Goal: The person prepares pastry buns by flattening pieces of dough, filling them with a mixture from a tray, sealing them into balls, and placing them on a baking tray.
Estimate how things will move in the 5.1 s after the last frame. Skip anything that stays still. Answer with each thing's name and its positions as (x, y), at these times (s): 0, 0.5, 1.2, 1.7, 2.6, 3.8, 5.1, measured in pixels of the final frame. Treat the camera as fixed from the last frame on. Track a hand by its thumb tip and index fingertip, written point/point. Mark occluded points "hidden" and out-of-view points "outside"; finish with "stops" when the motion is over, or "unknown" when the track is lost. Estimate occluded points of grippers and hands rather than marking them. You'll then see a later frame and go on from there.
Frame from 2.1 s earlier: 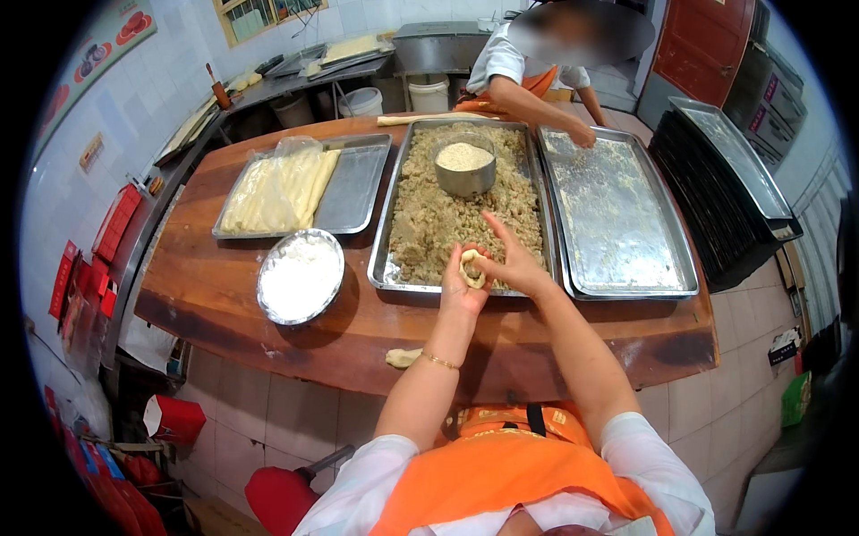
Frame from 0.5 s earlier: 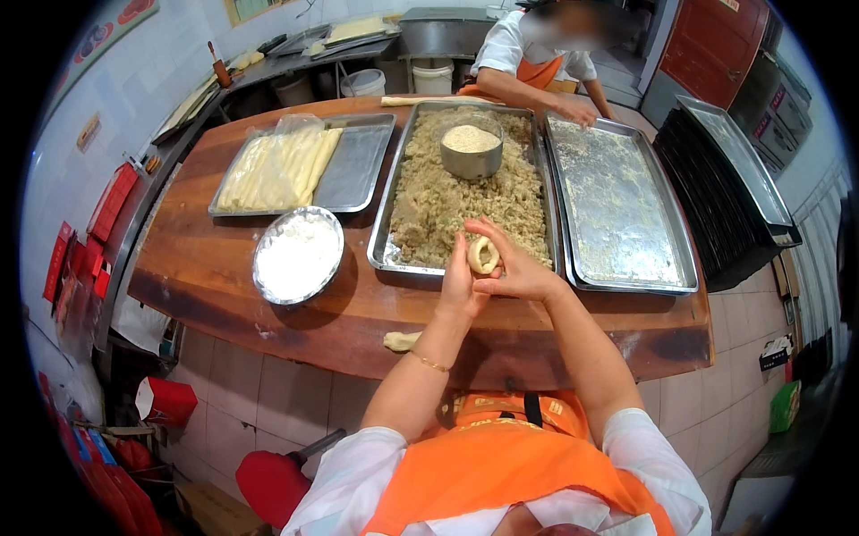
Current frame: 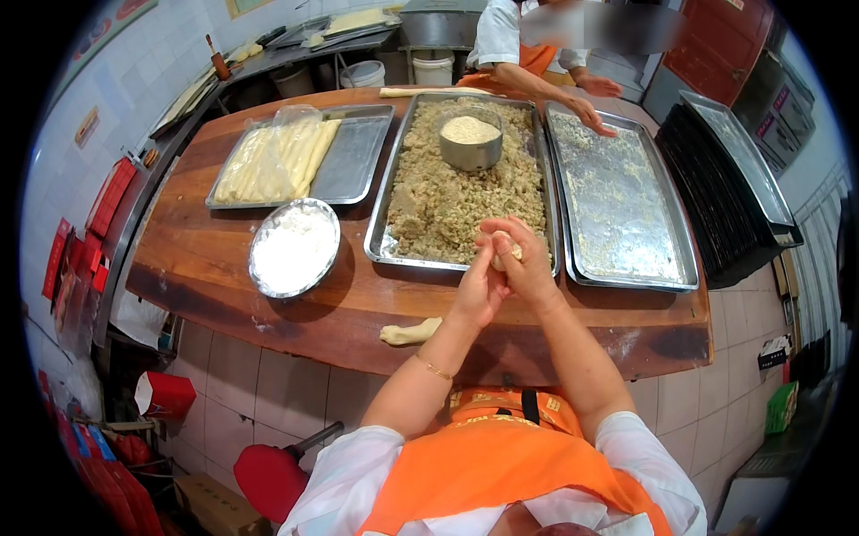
round filled dough bun: (506, 251) (511, 252) (521, 271) (525, 270) (519, 276) (496, 280) (500, 323)
left hand: (482, 235)/(507, 235) (491, 244)/(514, 249) (501, 253)/(526, 257) (502, 260)/(523, 270) (512, 274)/(523, 270) (477, 262)/(504, 262) (502, 310)/(503, 296)
right hand: (488, 246)/(491, 216) (500, 241)/(491, 217) (513, 247)/(485, 247) (523, 244)/(486, 251) (532, 240)/(490, 266) (514, 276)/(517, 269) (551, 320)/(547, 304)

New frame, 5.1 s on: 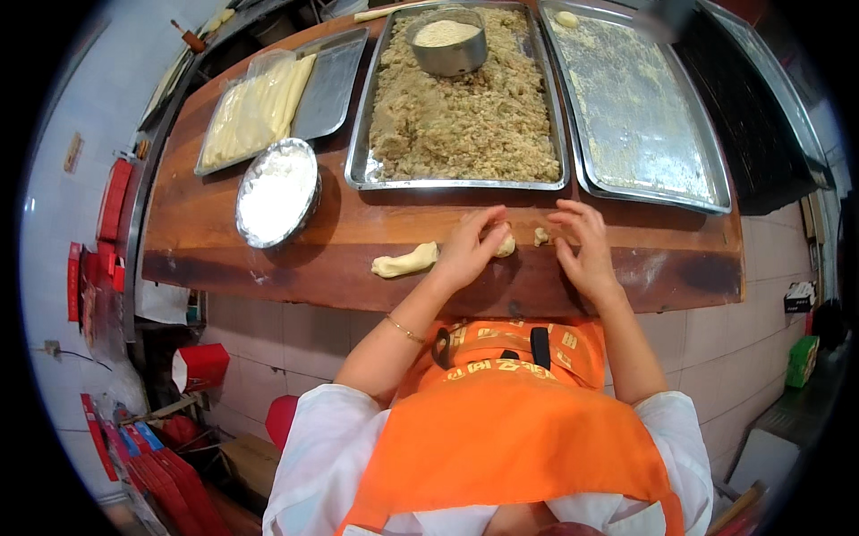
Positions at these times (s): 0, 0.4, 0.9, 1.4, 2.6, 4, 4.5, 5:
round filled dough bun: (503, 245) (501, 245) (498, 244) (495, 244) (613, 168) stops
short strip of pale dough: (405, 261) (405, 261) (405, 261) (405, 261) (405, 261) (395, 254) (405, 248) (437, 257)
left hand: (504, 229)/(505, 213) (537, 226)/(543, 198) (532, 236)/(544, 202) (504, 258)/(500, 212) (460, 201)/(487, 197) (397, 262)/(396, 246) (382, 228)/(396, 225) (414, 254)/(466, 256)
right hand: (563, 240)/(556, 221) (585, 246)/(581, 237) (587, 250)/(584, 243) (570, 95)/(549, 34) (613, 184)/(613, 153) (416, 267)/(415, 250) (431, 269)/(419, 253) (446, 267)/(439, 268)

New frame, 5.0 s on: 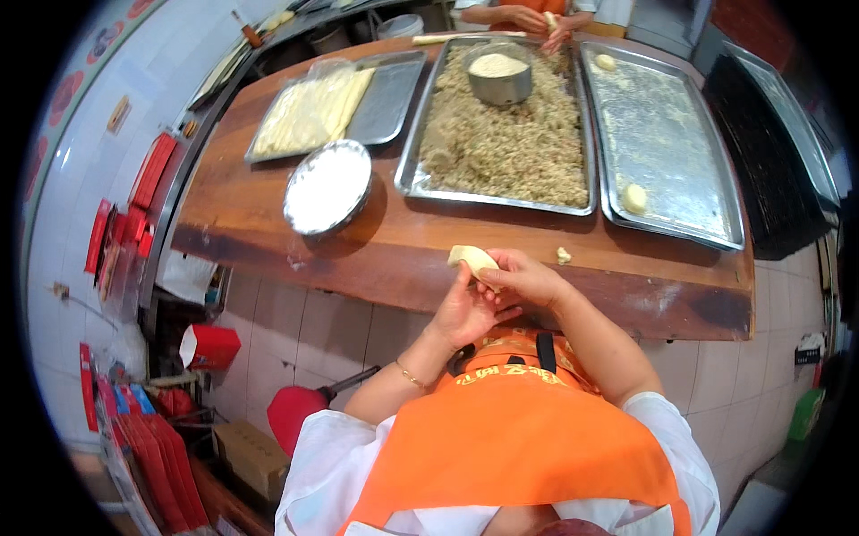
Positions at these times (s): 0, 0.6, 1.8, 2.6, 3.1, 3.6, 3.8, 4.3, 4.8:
short strip of pale dough: (474, 261) (482, 245) (428, 248) stops
pale dough wrapper for a bun: hidden hidden (498, 273) (500, 276) (486, 277) (490, 291) (492, 297) hidden hidden
left hand: (451, 259)/(498, 267) (507, 255)/(502, 248) (485, 273)/(490, 245) (492, 274)/(494, 272) (479, 272)/(478, 265) (539, 281)/(543, 237) (539, 276)/(546, 233) (534, 276)/(540, 236) (541, 281)/(542, 240)
right hand: (481, 272)/(473, 274) (492, 276)/(481, 241) (500, 271)/(496, 272) (518, 273)/(521, 270) (502, 274)/(500, 265) (555, 223)/(552, 206) (560, 227)/(561, 202) (574, 235)/(565, 226) (513, 178)/(528, 145)

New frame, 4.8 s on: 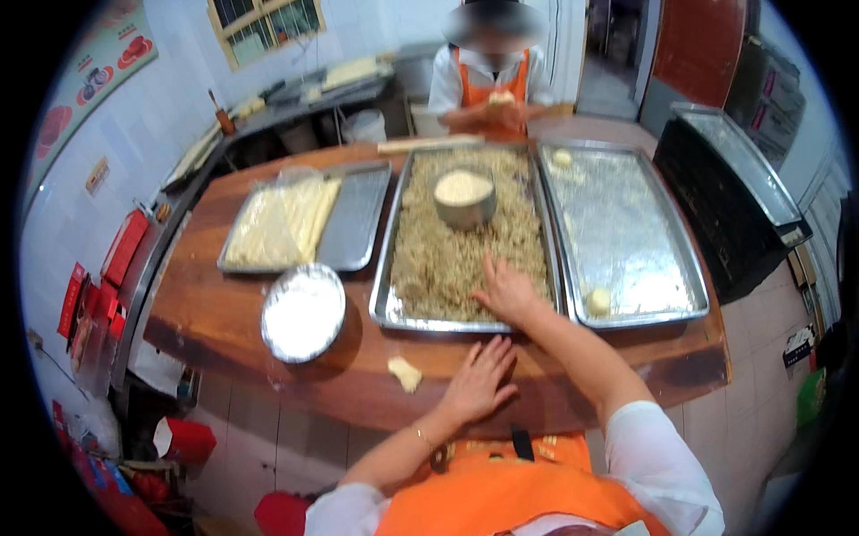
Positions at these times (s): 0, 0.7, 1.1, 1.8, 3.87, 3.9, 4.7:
pale dough wrapper for a bun: hidden (476, 395) (463, 380) (473, 373) (467, 294) stops
lump of brown filling: hidden hidden hidden (518, 253) (468, 295) (469, 296) hidden
left hand: (514, 388)/(511, 351) (473, 397)/(475, 380) (463, 369)/(469, 365) (460, 353)/(474, 348) (439, 280)/(463, 270) (439, 281)/(462, 272) (445, 271)/(465, 269)
right hand: (477, 293)/(488, 259) (497, 258)/(500, 260) (505, 246)/(504, 262) (525, 231)/(509, 244) (505, 272)/(500, 263) (500, 279)/(493, 268) (471, 293)/(473, 287)

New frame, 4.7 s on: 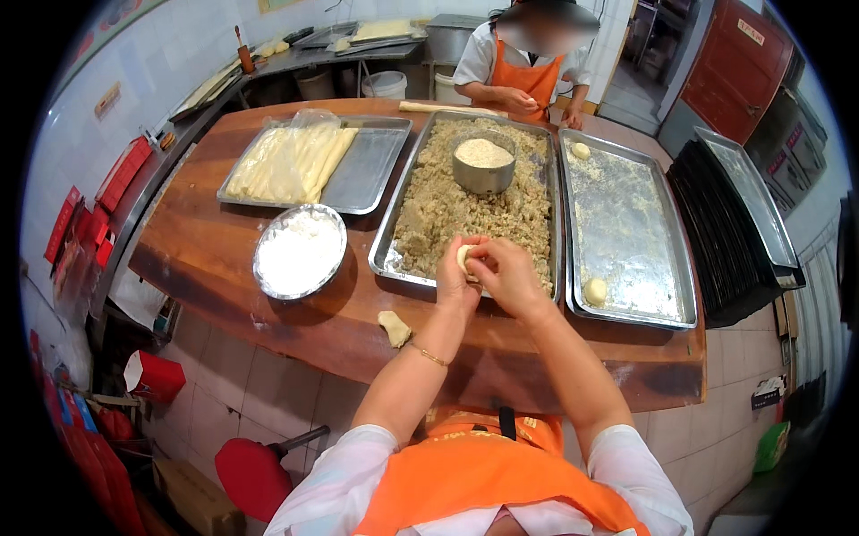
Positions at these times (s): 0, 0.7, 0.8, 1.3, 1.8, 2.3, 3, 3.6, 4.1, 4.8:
pale dough wrapper for a bun: (467, 260) (466, 270) (468, 273) (469, 284) (469, 285) (470, 282) (485, 294) (500, 289) (504, 293) (503, 303)
left hand: (455, 233)/(475, 235) (442, 241)/(460, 255) (442, 242)/(462, 251) (457, 254)/(471, 261) (458, 259)/(469, 262) (458, 259)/(479, 263) (466, 270)/(493, 270) (484, 284)/(509, 283) (480, 291)/(506, 288) (491, 295)/(514, 292)
right hand: (479, 257)/(483, 252) (461, 276)/(460, 243) (476, 266)/(478, 239) (467, 285)/(466, 248) (473, 284)/(468, 251) (479, 284)/(466, 253) (465, 298)/(466, 267) (495, 275)/(484, 256) (500, 279)/(472, 276) (516, 276)/(478, 288)

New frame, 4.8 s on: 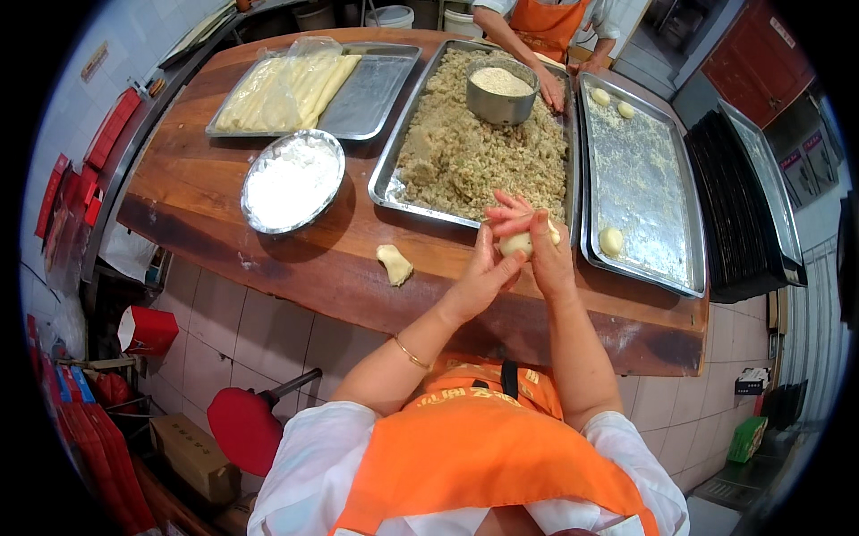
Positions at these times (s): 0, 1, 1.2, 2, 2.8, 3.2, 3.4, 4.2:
pale dough wrapper for a bun: (519, 243) (514, 245) (508, 238) (494, 241) (490, 289) (476, 296) stops
small dough scrap: hidden (545, 229) (541, 227) hidden hidden (512, 289) stops
left hand: (508, 232)/(530, 231) (505, 232)/(514, 224) (494, 228)/(510, 220) (478, 216)/(505, 226) (496, 305)/(502, 280) (486, 273)/(485, 260) (506, 260)/(497, 242) (494, 266)/(490, 240)
right hand: (538, 212)/(492, 223) (516, 220)/(528, 219) (524, 228)/(533, 223) (519, 247)/(522, 238) (522, 276)/(513, 268) (545, 289)/(540, 273) (559, 291)/(556, 282) (557, 299)/(553, 293)

